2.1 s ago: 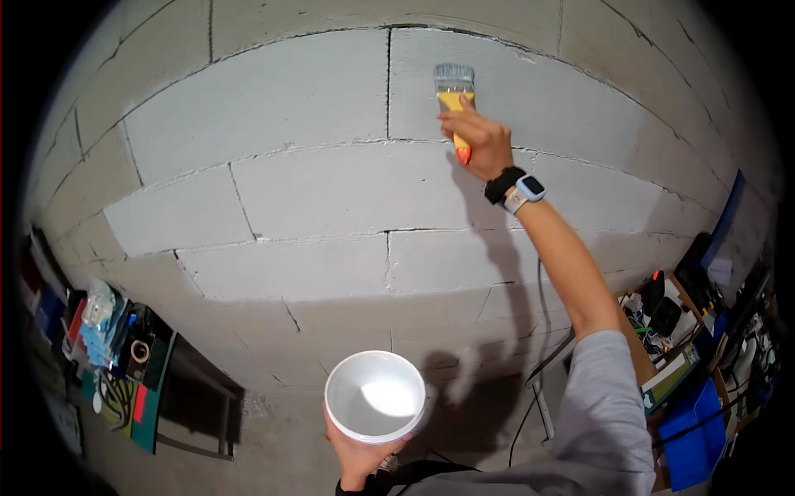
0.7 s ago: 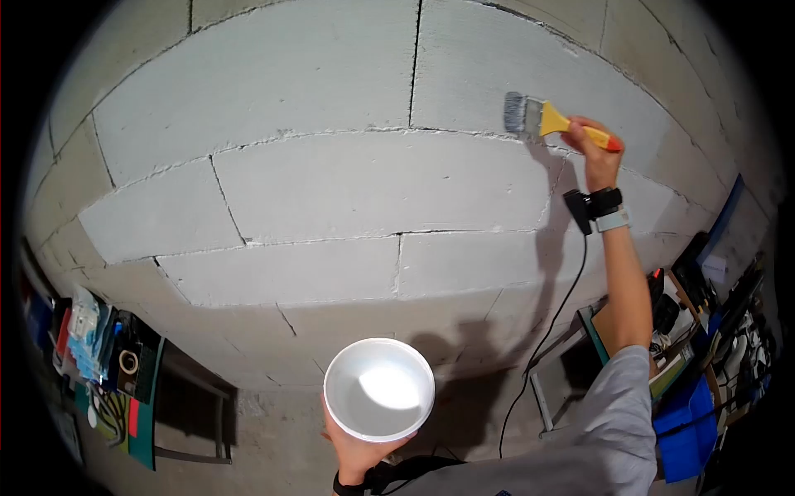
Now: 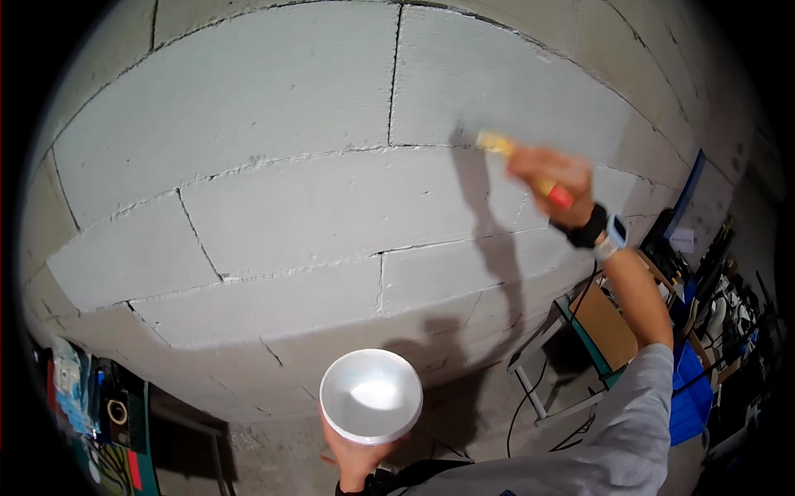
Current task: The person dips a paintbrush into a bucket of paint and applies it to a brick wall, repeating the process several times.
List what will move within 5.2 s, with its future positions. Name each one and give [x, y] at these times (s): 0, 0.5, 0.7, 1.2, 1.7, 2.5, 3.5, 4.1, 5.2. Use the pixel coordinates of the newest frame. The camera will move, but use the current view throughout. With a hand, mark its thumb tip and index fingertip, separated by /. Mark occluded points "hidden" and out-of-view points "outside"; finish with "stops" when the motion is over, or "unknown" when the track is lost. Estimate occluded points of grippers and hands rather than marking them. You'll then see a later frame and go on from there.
yellow paintbrush with red tip: [504, 149] [487, 162] [528, 89] [531, 112] [603, 350] [635, 472] [672, 435] [624, 402] [624, 192]
white paint bucket with blue label: [371, 397] [381, 396] [375, 394] [400, 420] [501, 492] [605, 464] [625, 463] [598, 417] [589, 247]
left hand: [407, 430]/[341, 386] [413, 425]/[358, 385] [411, 425]/[347, 384] [436, 447]/[371, 412] outside/[470, 490] [613, 485]/[590, 456] [625, 473]/[621, 457] [595, 434]/[586, 407] [603, 271]/[569, 230]
right hand: [517, 166]/[512, 164] [497, 178]/[489, 172] [534, 108]/[528, 95] [527, 126]/[529, 119] [601, 349]/[601, 343] [633, 465]/[631, 468] [695, 411]/[678, 416] [624, 382]/[623, 391] [645, 174]/[627, 183]

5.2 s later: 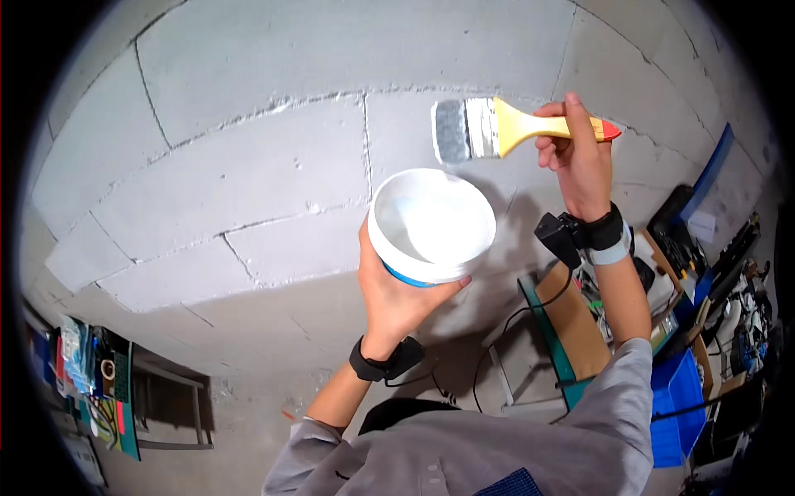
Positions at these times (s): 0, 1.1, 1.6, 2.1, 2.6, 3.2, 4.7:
yellow paintbrush with red tip: [522, 128] [523, 111] [409, 95] [588, 115] [405, 92] [578, 107] [452, 124]
white paint bucket with blue label: [431, 229] [355, 302] [333, 315] [402, 290] [367, 306] [354, 308] [361, 326]
left hand: [465, 273]/[388, 202] [387, 341]/[321, 286] [367, 355]/[302, 298] [432, 331]/[397, 283] [396, 342]/[349, 292] [377, 346]/[331, 299] [391, 365]/[324, 311]
right hand: [567, 91]/[532, 112] [516, 113]/[519, 103] [426, 95]/[419, 91] [600, 118]/[594, 117] [405, 92]/[416, 102] [587, 99]/[580, 107] [457, 127]/[462, 121]

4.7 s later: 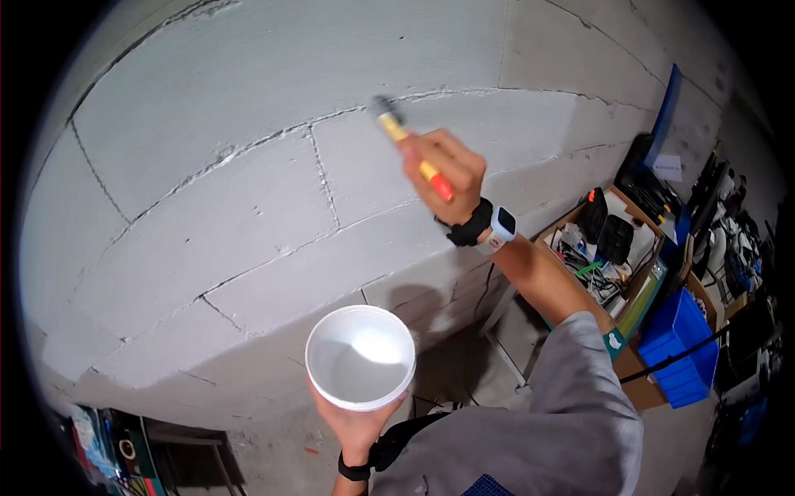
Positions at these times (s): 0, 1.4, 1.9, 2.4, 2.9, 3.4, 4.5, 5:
yellow paintbrush with red tip: [405, 139] [478, 83] [525, 87] [476, 106] [207, 151] [433, 90] [365, 102] [424, 73]
white paint bucket with blue label: [360, 358] hidden [395, 320] [324, 385] [255, 423] [326, 370] [278, 411] [239, 440]
right hand: [410, 141]/[415, 133] [483, 101]/[478, 90] [527, 104]/[528, 95] [466, 108]/[472, 102] [214, 150]/[215, 146] [449, 83]/[445, 83] [384, 90]/[377, 90] [419, 64]/[429, 63]

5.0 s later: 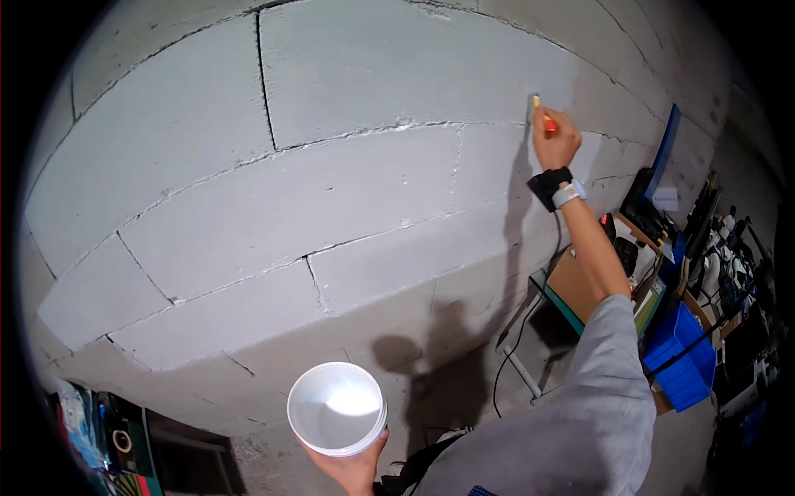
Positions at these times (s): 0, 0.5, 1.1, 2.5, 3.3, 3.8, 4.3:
yellow paintbrush with red tip: [540, 112] [439, 106] [576, 117] [635, 253] [630, 321] [551, 417] hidden
white paint bucket with blue label: [337, 409] [401, 373] [453, 333] [480, 420] outside outside outside
left hand: [383, 431]/[302, 411] [446, 398]/[363, 369] [492, 355]/[421, 331] [521, 443]/[456, 424] outside outside outside
right hand: [540, 105]/[542, 106] [448, 100]/[450, 99] [582, 113]/[581, 113] [647, 244]/[640, 241] [624, 316]/[624, 309] [547, 412]/[551, 399] [588, 477]/[596, 471]

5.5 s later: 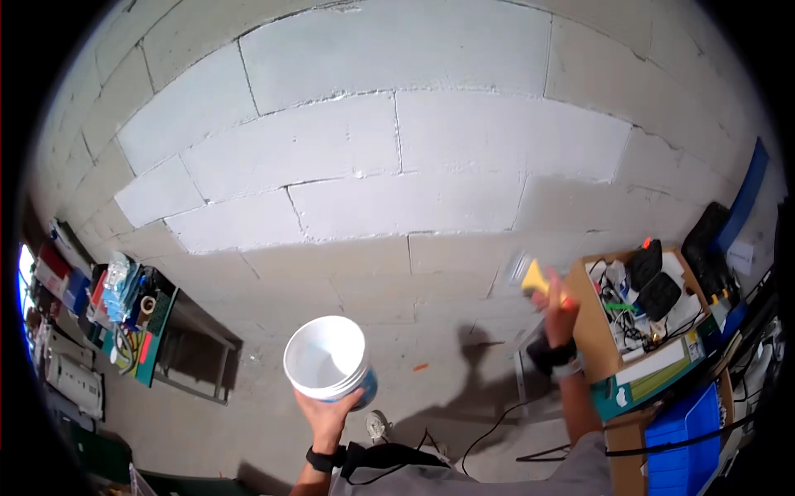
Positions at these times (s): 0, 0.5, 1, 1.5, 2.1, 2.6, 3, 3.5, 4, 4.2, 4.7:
yellow paintbrush with red tip: [539, 281] [512, 55] [318, 64] [535, 54] [318, 52] [497, 49] [476, 62] [303, 92] [535, 78] [431, 71] [518, 78]
white paint bucket with blue label: [328, 361] [266, 293] [295, 261] [336, 252] [283, 272] [314, 260] [317, 255] [299, 257] [295, 259] [306, 257] [357, 273]
left hand: [358, 386]/[318, 358] [282, 308]/[254, 290] [306, 285]/[283, 260] [355, 273]/[326, 252] [302, 293]/[270, 269] [333, 282]/[301, 260] [335, 275]/[308, 253] [306, 282]/[295, 256] [302, 282]/[292, 254] [312, 282]/[304, 253] [372, 301]/[344, 271]
right hand: [553, 278]/[543, 271] [505, 51]/[516, 48] [320, 62]/[323, 58] [556, 49]/[551, 50] [320, 43]/[324, 50] [511, 45]/[509, 43] [476, 60]/[479, 64] [311, 93]/[311, 89] [535, 71]/[545, 74] [431, 66]/[438, 69] [531, 74]/[530, 71]

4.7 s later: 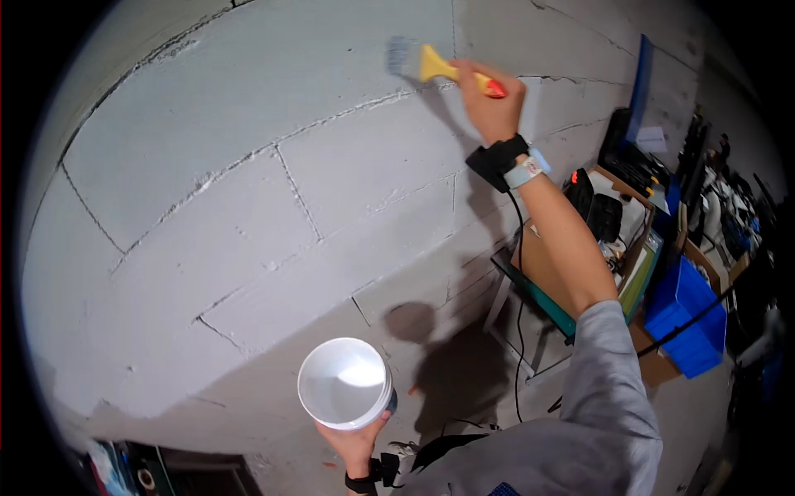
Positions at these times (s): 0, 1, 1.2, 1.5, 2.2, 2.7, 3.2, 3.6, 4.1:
yellow paintbrush with red tip: [442, 69] [629, 287] [606, 390] [583, 466] [664, 410] [679, 416] [676, 418] [681, 431] hidden
white paint bucket with blue label: [345, 384] [487, 477] outside outside outside outside outside outside hidden
left hand: [385, 408]/[327, 386] [526, 487]/[443, 479] outside outside outside outside outside outside unknown
right hand: [461, 61]/[456, 58] [658, 264]/[635, 272] [643, 365]/[613, 381] [626, 448]/[588, 456] [686, 399]/[664, 405] [695, 412]/[683, 415] [692, 414]/[680, 416] [700, 419]/[688, 424] unknown

